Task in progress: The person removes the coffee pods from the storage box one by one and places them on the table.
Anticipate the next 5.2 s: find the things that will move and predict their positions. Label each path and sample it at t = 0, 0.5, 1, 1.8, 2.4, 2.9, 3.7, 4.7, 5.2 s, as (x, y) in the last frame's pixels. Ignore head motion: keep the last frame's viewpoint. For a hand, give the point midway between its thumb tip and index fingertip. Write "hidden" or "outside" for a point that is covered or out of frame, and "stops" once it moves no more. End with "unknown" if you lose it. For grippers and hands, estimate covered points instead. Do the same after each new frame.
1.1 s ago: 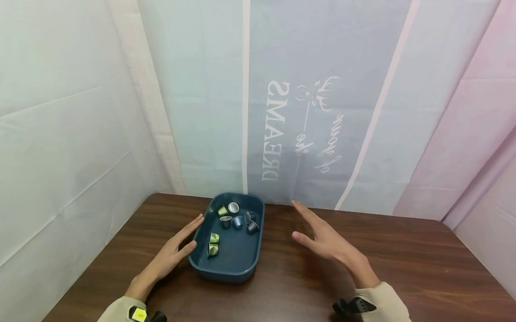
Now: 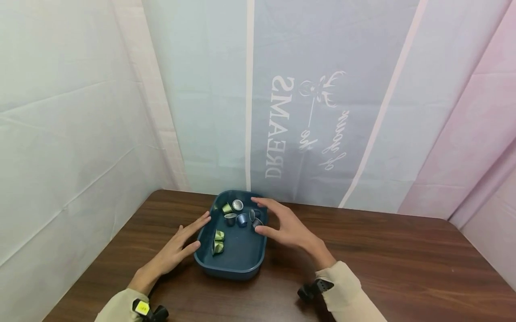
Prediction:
green coffee pod: (219, 235) (219, 235) (219, 235) (219, 235) (219, 238) (220, 239) (222, 232) (260, 206) (284, 207)
right hand: (256, 216) (244, 222) (232, 227) (219, 235) (220, 241) (220, 243) (223, 234) (265, 210) (289, 210)

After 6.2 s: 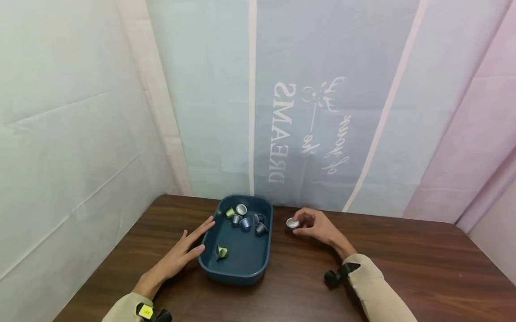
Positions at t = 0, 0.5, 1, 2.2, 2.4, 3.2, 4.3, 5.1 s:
right hand: (299, 228) (296, 231) (297, 232) (304, 225) (302, 222) (262, 228) (226, 251) (221, 257)

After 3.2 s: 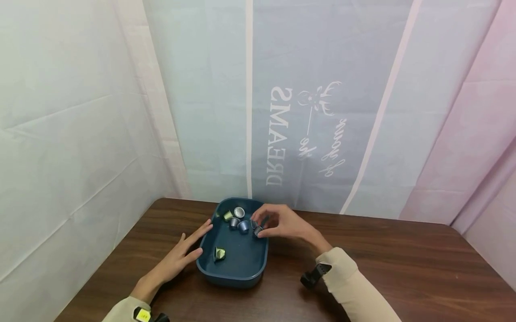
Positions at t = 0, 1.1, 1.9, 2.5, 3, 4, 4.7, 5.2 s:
green coffee pod: (219, 254) (219, 254) (219, 256) (220, 257) (219, 255) (242, 230) (293, 215) (309, 217)
right hand: (259, 231) (224, 253) (219, 260) (220, 261) (221, 259) (246, 233) (300, 220) (316, 222)

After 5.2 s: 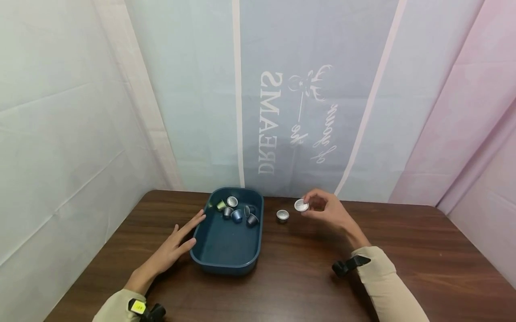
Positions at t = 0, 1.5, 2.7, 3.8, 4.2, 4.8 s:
green coffee pod: (302, 206) (300, 218) stops
right hand: (309, 210) (304, 222) (304, 220) (303, 206) (285, 202) (261, 200)

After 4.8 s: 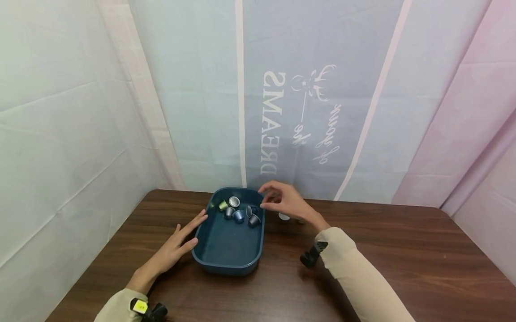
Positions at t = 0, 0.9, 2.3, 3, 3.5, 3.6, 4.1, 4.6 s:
blue coffee pod: (239, 216) (239, 216) (225, 231) (223, 234) (225, 232) (226, 228) (239, 211) (264, 201)
right hand: (263, 201) (240, 210) (227, 232) (225, 238) (226, 235) (228, 232) (243, 216) (268, 205)

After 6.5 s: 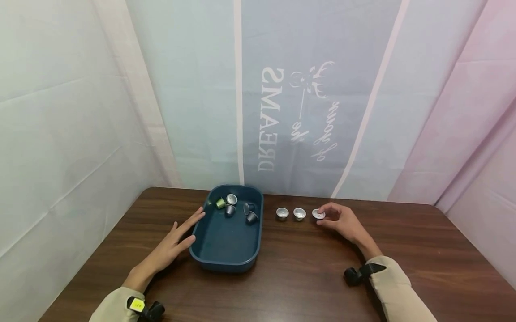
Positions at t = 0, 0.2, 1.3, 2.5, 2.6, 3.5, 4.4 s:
right hand: (323, 220) (322, 221) (323, 221) (325, 204) (321, 204) (266, 199) (248, 204)

